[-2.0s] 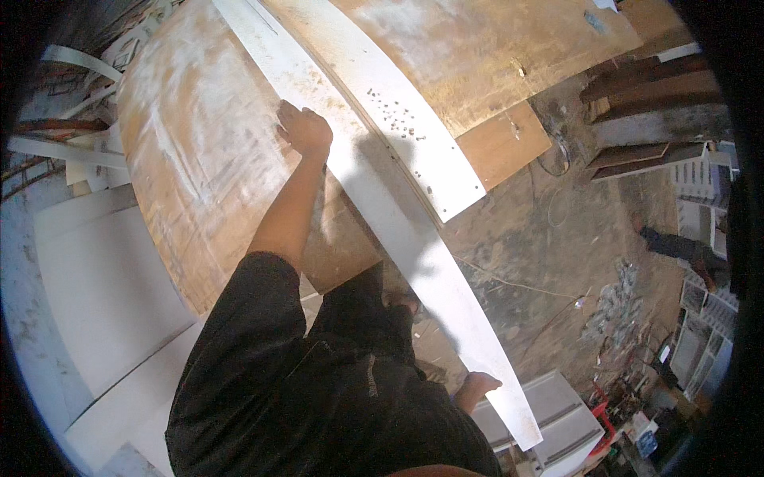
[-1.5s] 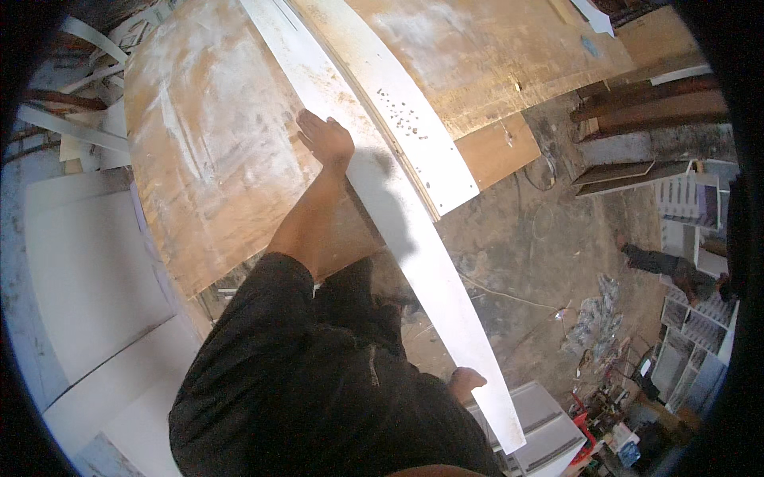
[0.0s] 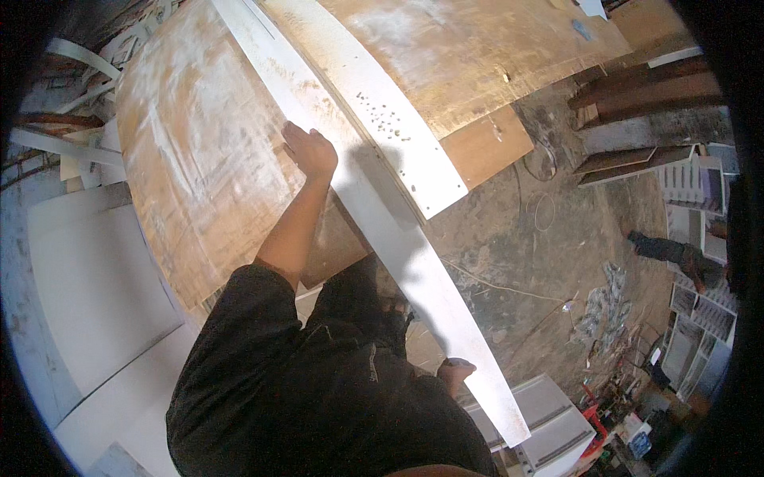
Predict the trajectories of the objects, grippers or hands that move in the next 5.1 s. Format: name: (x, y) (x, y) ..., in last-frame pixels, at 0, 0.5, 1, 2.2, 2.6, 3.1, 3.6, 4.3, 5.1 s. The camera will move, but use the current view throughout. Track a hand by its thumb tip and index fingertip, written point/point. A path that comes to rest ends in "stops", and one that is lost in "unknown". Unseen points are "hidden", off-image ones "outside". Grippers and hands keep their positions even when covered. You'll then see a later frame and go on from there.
long white board: (370, 197) (373, 203) (369, 189) (386, 216) (381, 209) (363, 193) (364, 186) (372, 202) (370, 199)
left hand: (314, 131)/(289, 124) (315, 135)/(289, 130) (324, 152)/(298, 143) (334, 154)/(304, 147) (310, 125)/(284, 119) (295, 112)/(272, 106) unknown
right hand: (463, 354)/(457, 358) (455, 340)/(452, 342) (459, 340)/(441, 338) (492, 372)/(482, 363) (496, 380)/(485, 374) (494, 377)/(479, 371) (486, 375)/(472, 369) (480, 361)/(469, 355) (464, 351)/(456, 352)

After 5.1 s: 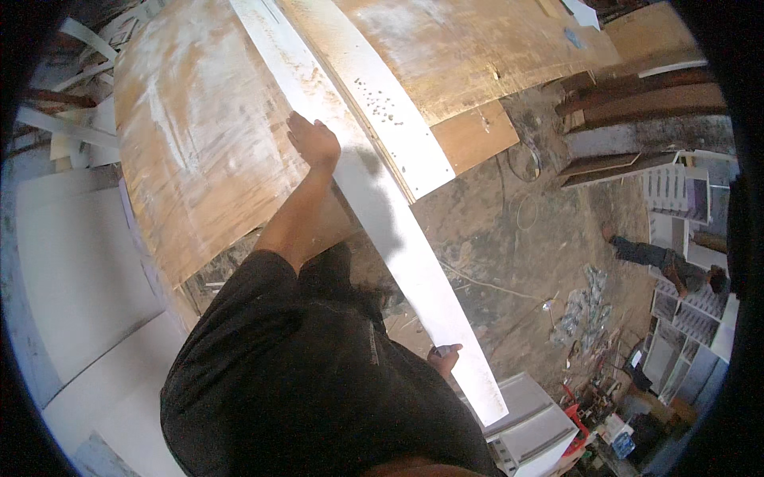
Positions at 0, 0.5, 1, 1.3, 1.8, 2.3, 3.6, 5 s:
long white board: (365, 182) (364, 179) (385, 191) (371, 188) (361, 176) (353, 171) (346, 160) (355, 171)
left hand: (322, 120)/(298, 112) (317, 102)/(293, 95) (339, 129)/(313, 119) (324, 124)/(299, 115) (312, 106)/(289, 98) (309, 105)/(287, 96) (304, 83)/(285, 76) (315, 116)/(293, 106)
right hand: (449, 342)/(440, 344) (449, 333)/(441, 327) (469, 358)/(458, 348) (461, 346)/(443, 350) (459, 341)/(440, 340) (458, 344)/(435, 344) (442, 321)/(425, 313) (488, 395)/(475, 391)

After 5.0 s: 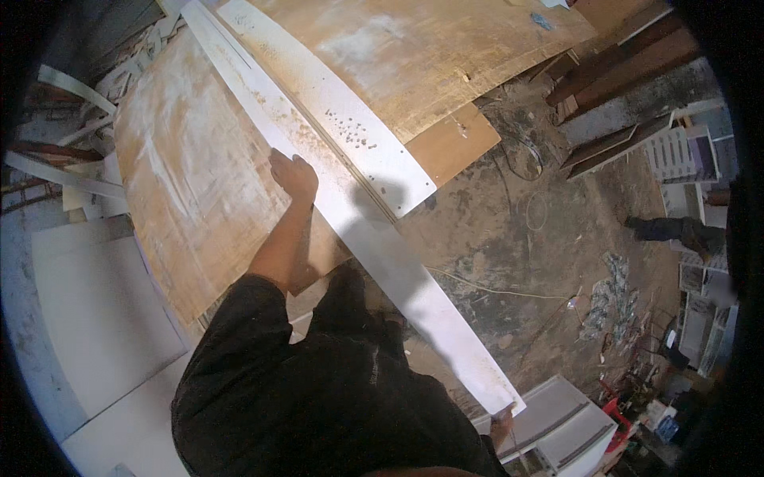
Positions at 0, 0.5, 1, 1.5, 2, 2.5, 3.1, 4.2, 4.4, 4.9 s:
long white board: (343, 203) (346, 208) (350, 212) (358, 215) (349, 207) (342, 192) (349, 207) (349, 202) (351, 197) (332, 183)
left hand: (297, 156)/(274, 150) (293, 147)/(271, 140) (297, 154)/(273, 149) (307, 166)/(280, 162) (295, 156)/(271, 148) (282, 135)/(261, 129) (297, 147)/(273, 144) (298, 149)/(273, 144) unknown
right hand: (514, 401)/(501, 399) (511, 394)/(501, 412) (517, 401)/(504, 405) (507, 383)/(492, 376) (505, 388)/(487, 381) (497, 376)/(483, 376) (487, 384)/(470, 387) (459, 379)/(470, 379) (458, 378)/(470, 378) (463, 384)/(473, 385)

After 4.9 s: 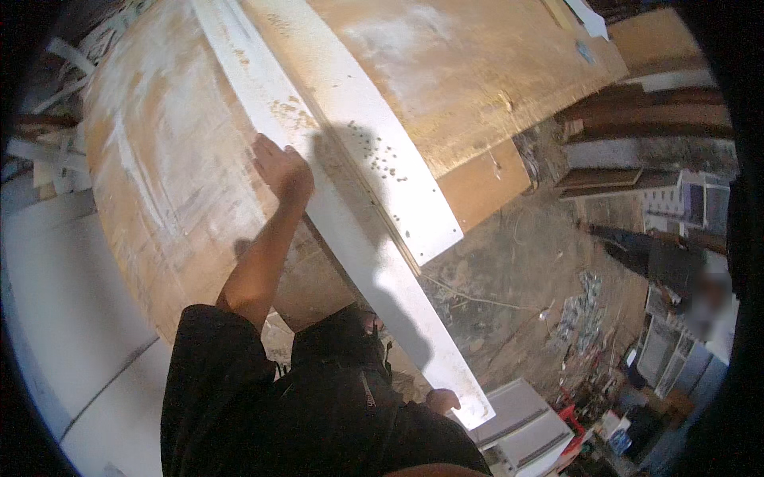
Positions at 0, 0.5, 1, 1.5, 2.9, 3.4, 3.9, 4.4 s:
left hand: (290, 147)/(261, 135) (290, 138)/(261, 125) (285, 129)/(257, 118) (282, 117)/(254, 108) (295, 142)/(264, 133) (310, 156)/(275, 147) (304, 142)/(272, 131) (318, 174)/(284, 163)
right hand: (439, 395)/(448, 397) (439, 391)/(446, 392) (437, 383)/(447, 387) (450, 373)/(438, 369) (432, 360)/(414, 362) (431, 354)/(413, 357) (410, 345)/(411, 349) (416, 342)/(402, 352)

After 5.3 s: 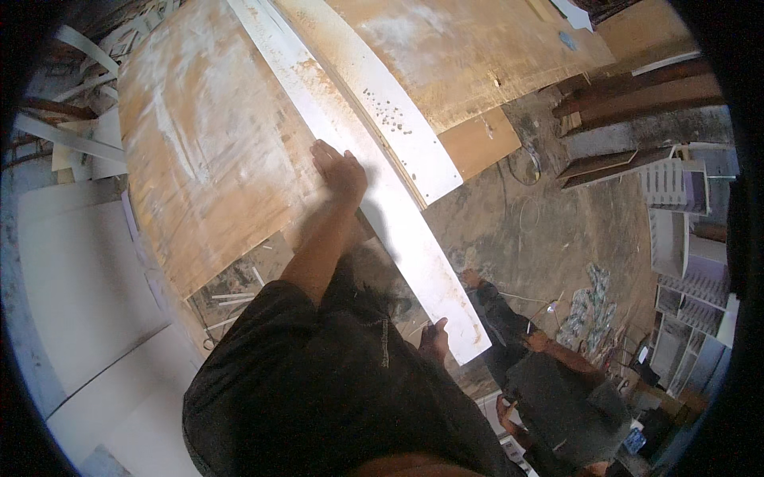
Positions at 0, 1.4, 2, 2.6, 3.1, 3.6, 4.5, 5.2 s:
long white board: (353, 145) (339, 145) (346, 136) (349, 137) (339, 139) (339, 133) (332, 126) (342, 126)
left hand: (348, 152)/(319, 142) (338, 154)/(314, 140) (332, 137)/(305, 126) (321, 113)/(296, 104) (303, 104)/(283, 94) (298, 94)/(279, 84) (288, 83)/(271, 71) (333, 144)/(313, 130)
right hand: (444, 320)/(430, 319) (445, 326)/(441, 331) (449, 314)/(440, 325) (460, 324)/(451, 337) (434, 316)/(441, 319) (429, 318)/(438, 322) (422, 289)/(426, 297) (414, 276)/(430, 278)

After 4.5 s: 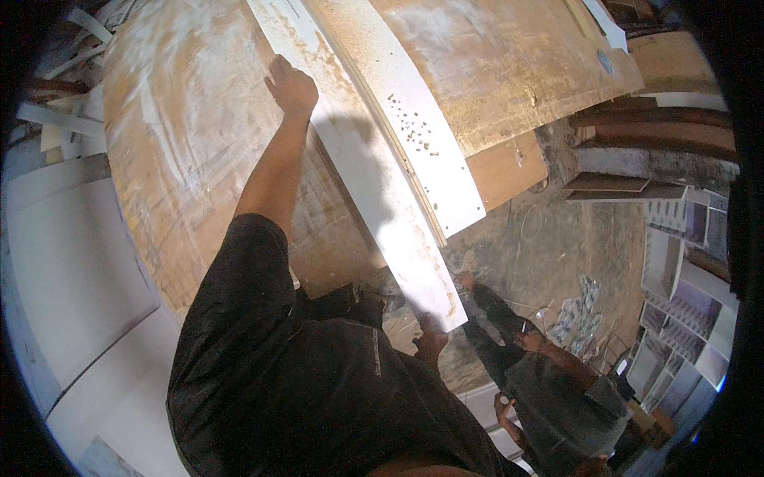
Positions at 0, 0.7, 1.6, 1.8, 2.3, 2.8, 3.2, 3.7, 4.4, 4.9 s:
long white board: (349, 131) (360, 131) (350, 121) (350, 115) (350, 113) (347, 119) (342, 108) (328, 95) (320, 74) (317, 62)
left hand: (298, 71)/(278, 56) (349, 153)/(326, 136) (323, 111)/(302, 91) (325, 105)/(304, 87) (352, 162)/(326, 148) (339, 140)/(316, 123) (328, 123)/(306, 105) (310, 99)/(291, 83) (304, 74)/(285, 59) (302, 60)/(280, 46)
right hand: (428, 312)/(430, 317) (420, 293)/(435, 294) (402, 265)/(399, 283) (404, 259)/(406, 270) (402, 259)/(407, 265) (383, 254)/(390, 274) (379, 253)/(397, 263) (368, 228)/(382, 237) (353, 190)/(368, 206) (341, 170)/(355, 187)

